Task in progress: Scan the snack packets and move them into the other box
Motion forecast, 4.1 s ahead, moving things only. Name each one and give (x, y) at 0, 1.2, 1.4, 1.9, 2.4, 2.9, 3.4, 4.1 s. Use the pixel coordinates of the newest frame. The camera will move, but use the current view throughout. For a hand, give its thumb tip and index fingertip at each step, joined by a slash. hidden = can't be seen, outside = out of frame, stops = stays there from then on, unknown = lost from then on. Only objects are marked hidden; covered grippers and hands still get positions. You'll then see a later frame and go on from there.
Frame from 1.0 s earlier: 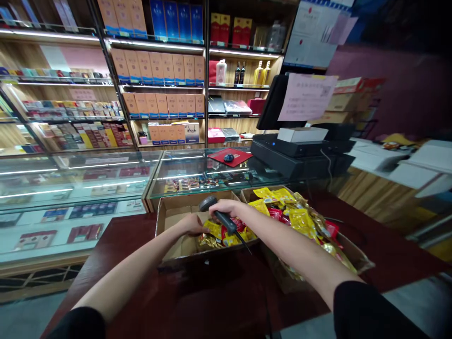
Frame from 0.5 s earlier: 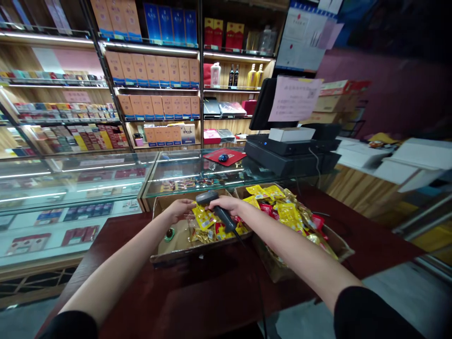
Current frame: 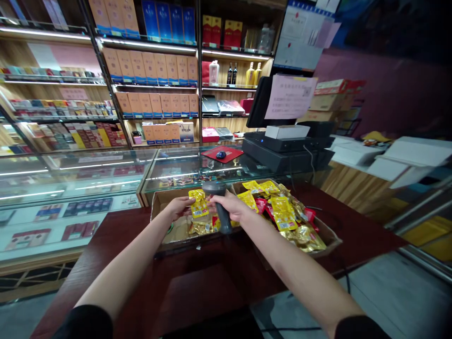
dark gray handheld barcode scanner: (219, 202) (205, 237) (205, 231) (201, 226) (200, 225) (217, 206) (296, 202) (261, 205)
yellow snack packet: (199, 203) (196, 201) (196, 196) (191, 188) (192, 187) (197, 191) (272, 198) (283, 214)
left hand: (198, 200)/(197, 199) (196, 200)/(195, 199) (195, 197)/(195, 196) (189, 188)/(190, 186) (189, 189)/(190, 185) (195, 190)/(197, 188) (270, 198)/(265, 196) (222, 195)/(218, 195)
right hand: (209, 201)/(209, 198) (193, 233)/(198, 236) (193, 226)/(197, 231) (189, 225)/(193, 231) (190, 228)/(194, 230) (207, 207)/(207, 203) (284, 200)/(279, 194) (250, 206)/(245, 200)

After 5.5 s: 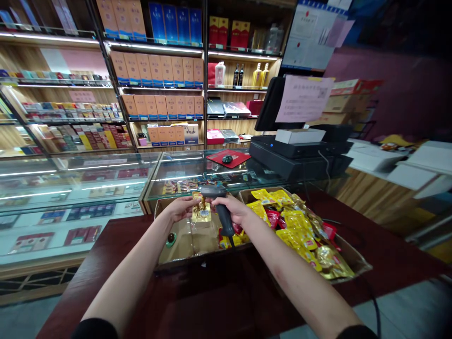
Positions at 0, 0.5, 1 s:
dark gray handheld barcode scanner: (221, 208) (216, 232) (212, 233)
gold foil snack packet: (202, 210) (197, 198) (200, 196)
right hand: (212, 203)/(210, 200) (204, 228)/(207, 226) (201, 232)/(205, 234)

